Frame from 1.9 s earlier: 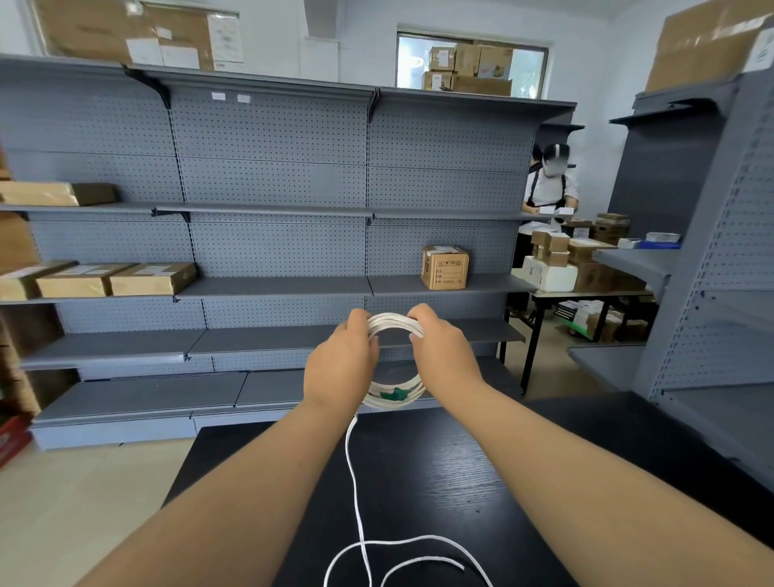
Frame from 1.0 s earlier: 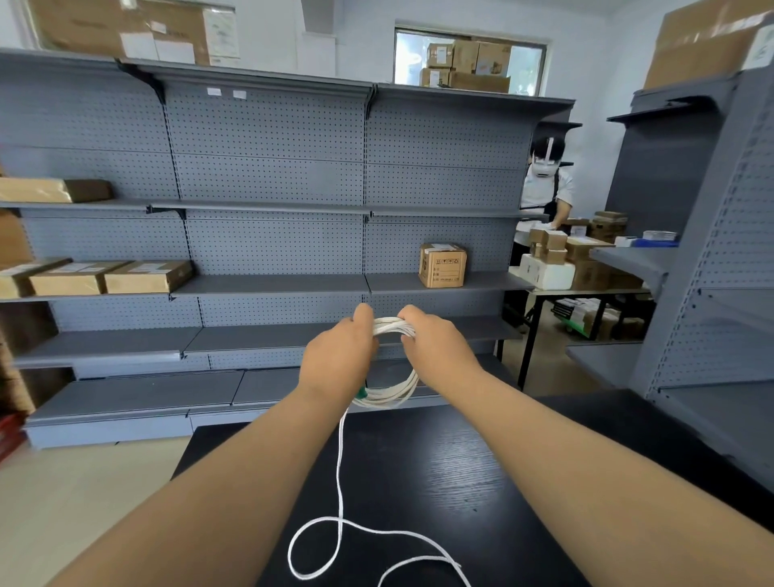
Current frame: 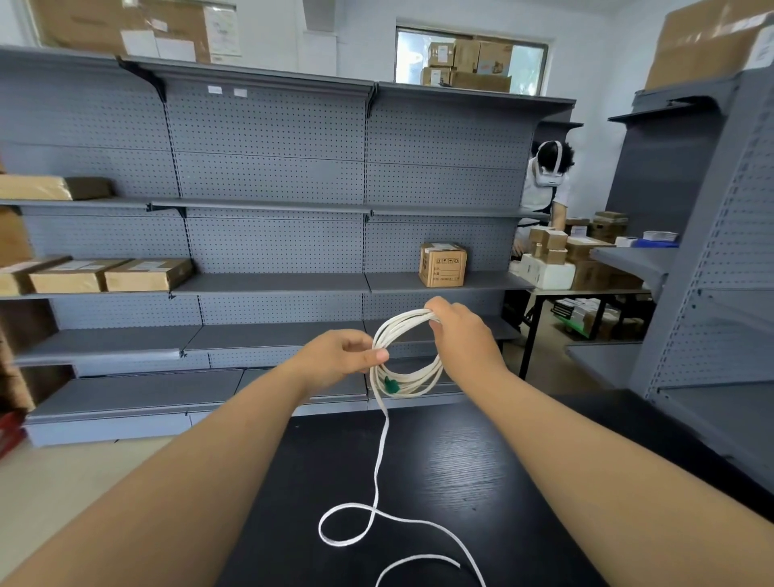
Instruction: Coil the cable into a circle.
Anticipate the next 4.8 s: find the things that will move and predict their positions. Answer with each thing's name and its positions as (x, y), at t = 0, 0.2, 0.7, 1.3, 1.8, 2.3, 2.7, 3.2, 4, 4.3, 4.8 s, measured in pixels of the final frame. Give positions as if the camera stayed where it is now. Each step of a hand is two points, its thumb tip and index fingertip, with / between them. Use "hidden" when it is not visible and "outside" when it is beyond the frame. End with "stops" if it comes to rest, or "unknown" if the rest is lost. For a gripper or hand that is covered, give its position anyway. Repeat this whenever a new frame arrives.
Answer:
white cable with green connector: (406, 355) (409, 345) (449, 338) (470, 319) (472, 324) (482, 310) (484, 312) (488, 332) (439, 321) (417, 326) (398, 328)
left hand: (389, 353)/(384, 360) (391, 334)/(385, 339) (421, 323)/(423, 330) (442, 284)/(446, 298) (486, 274)/(464, 283) (483, 281)/(472, 295) (483, 294)/(460, 280) (468, 302)/(478, 321) (410, 281)/(417, 306) (416, 278)/(406, 294) (407, 282)/(389, 290)
right hand: (436, 315)/(430, 315) (441, 309)/(434, 307) (482, 302)/(475, 298) (497, 293)/(493, 294) (485, 289)/(483, 291) (499, 291)/(495, 300) (509, 292)/(503, 293) (507, 300)/(500, 302) (456, 303)/(456, 309) (433, 305)/(426, 291) (417, 301)/(416, 300)

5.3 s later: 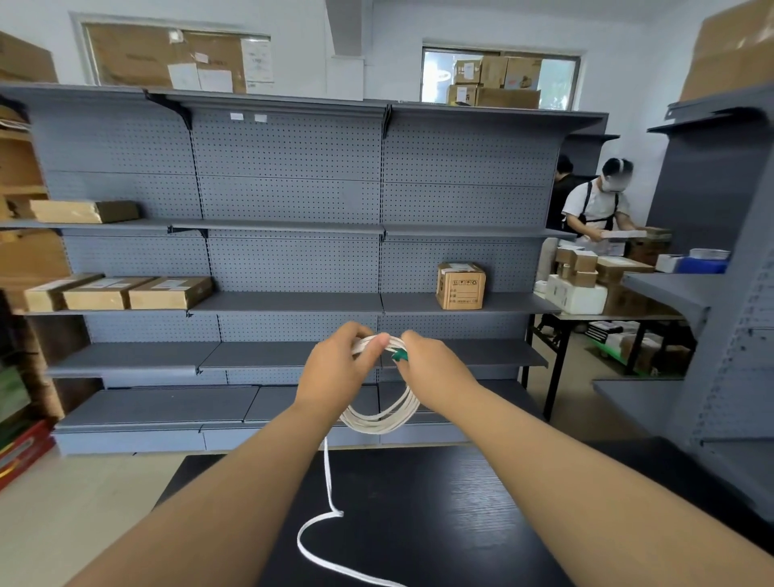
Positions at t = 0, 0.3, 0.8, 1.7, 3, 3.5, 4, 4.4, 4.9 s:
white cable with green connector: (379, 384) (393, 380) (409, 387) (415, 380) (389, 381) (393, 379) (391, 380) (392, 383) (402, 371)
left hand: (383, 331)/(373, 340) (391, 328)/(380, 346) (429, 350)/(407, 341) (373, 355)/(383, 342) (359, 357)/(358, 365) (367, 354)/(364, 362) (371, 343)/(368, 340) (377, 345)/(373, 351) (384, 366)/(388, 392)
right hand: (398, 352)/(401, 355) (410, 351)/(418, 357) (427, 349)/(431, 357) (447, 350)/(433, 340) (423, 352)/(420, 346) (428, 357)/(429, 348) (412, 347)/(415, 341) (415, 344)/(416, 349) (431, 338)/(435, 346)

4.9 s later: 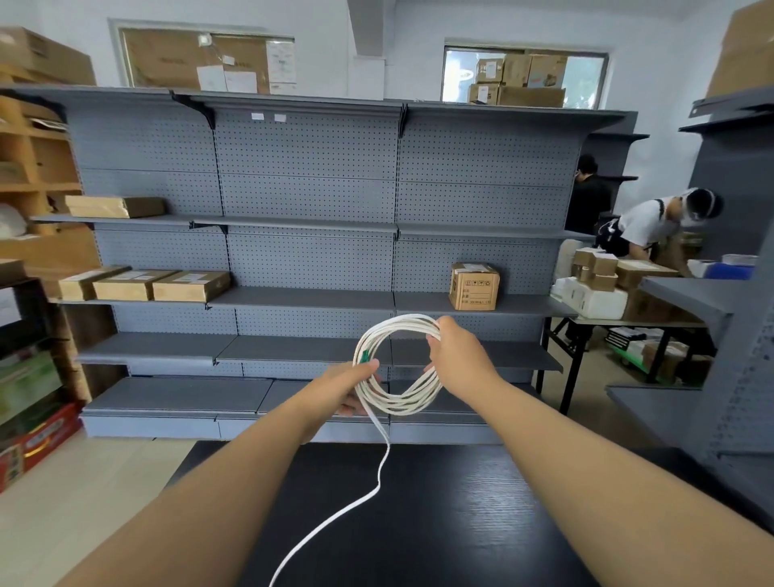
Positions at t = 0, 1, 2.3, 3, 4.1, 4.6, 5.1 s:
white cable with green connector: (398, 364) (388, 378) (384, 374) (386, 380) (353, 365) (327, 390) (320, 402)
left hand: (380, 358)/(384, 384) (379, 339)/(368, 343) (368, 338)/(366, 341) (370, 338)/(361, 349) (318, 339)/(311, 350) (316, 346)/(307, 354) (303, 354)/(296, 356)
right hand: (429, 333)/(433, 341) (400, 342)/(396, 314) (403, 359)/(395, 351) (397, 353)/(393, 334) (377, 351)/(380, 345) (351, 353)/(357, 358) (341, 365)/(350, 345)

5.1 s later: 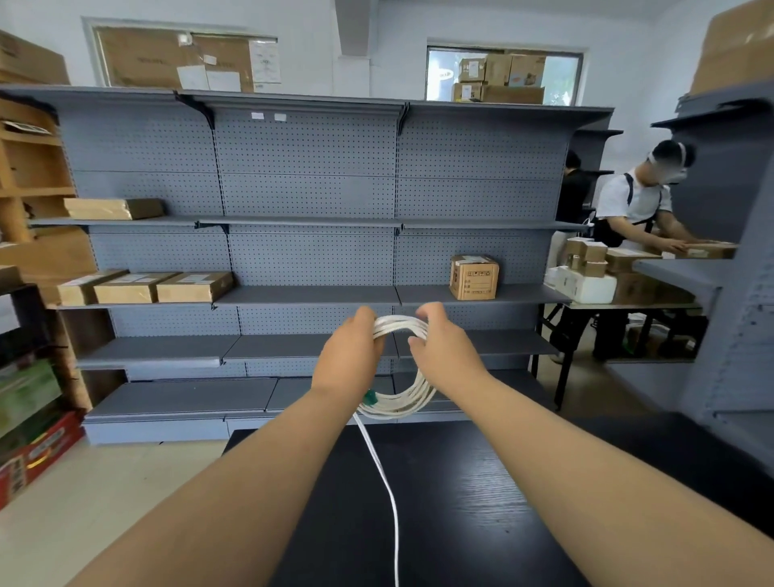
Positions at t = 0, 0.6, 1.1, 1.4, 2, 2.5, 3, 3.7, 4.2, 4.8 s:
white cable with green connector: (395, 367) (420, 371) (451, 356) (458, 354) (468, 353) (448, 342) (420, 341) (425, 353) (432, 349) (449, 353)
left hand: (378, 324)/(370, 328) (423, 360)/(411, 335) (429, 321)/(427, 316) (447, 316)/(443, 313) (450, 323)/(446, 319) (426, 322)/(424, 311) (392, 312)/(395, 308) (407, 329)/(406, 323) (418, 315)/(411, 312) (452, 321)/(443, 307)
right hand: (413, 333)/(416, 316) (456, 337)/(444, 333) (467, 327)/(465, 317) (474, 324)/(467, 316) (488, 323)/(475, 312) (473, 318)/(466, 312) (428, 342)/(430, 293) (446, 323)/(438, 320) (449, 324)/(444, 318) (464, 324)/(458, 317)

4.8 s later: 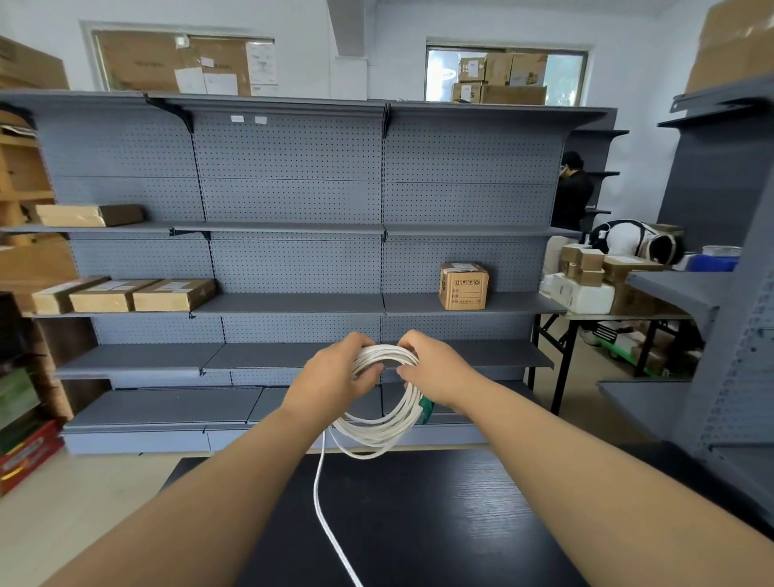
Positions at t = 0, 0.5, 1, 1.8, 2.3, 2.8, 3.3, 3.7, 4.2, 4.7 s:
white cable with green connector: (377, 398) (379, 402) (368, 404) (362, 398) (360, 396) (362, 387) (366, 382) (368, 385) (362, 390) (363, 392)
left hand: (381, 361)/(374, 342) (379, 352)/(373, 347) (369, 357)/(363, 353) (358, 354)/(353, 348) (366, 351)/(357, 343) (366, 341)/(354, 340) (365, 338)/(352, 332) (360, 334)/(352, 337) (372, 341)/(358, 334) (369, 343)/(359, 332)
right hand: (398, 363)/(393, 353) (391, 362)/(388, 353) (384, 360)/(376, 356) (384, 352)/(370, 337) (381, 355)/(374, 347) (381, 355)/(378, 340) (389, 348)/(385, 336) (384, 355)/(380, 329) (378, 361)/(373, 336) (375, 369)/(377, 343)

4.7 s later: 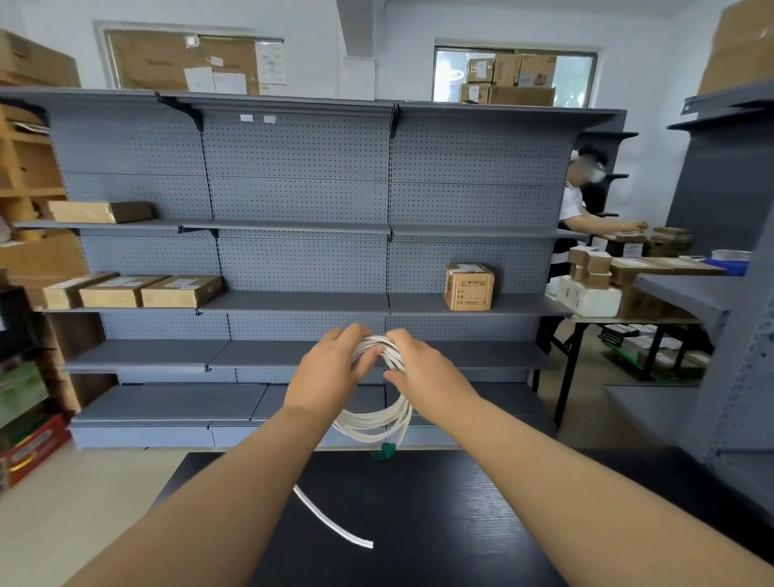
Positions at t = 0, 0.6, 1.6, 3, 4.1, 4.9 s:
white cable with green connector: (371, 390) (382, 375) (397, 353) (372, 356) (367, 390) (366, 411)
left hand: (378, 341)/(367, 330) (359, 317)/(365, 334) (407, 366)/(362, 324) (351, 348)/(346, 354) (341, 361)/(339, 355) (358, 366)/(346, 356)
right hand: (383, 367)/(385, 342) (404, 349)/(406, 332) (436, 353)/(435, 341) (403, 361)/(410, 349) (386, 360)/(391, 356) (367, 373)/(362, 365)

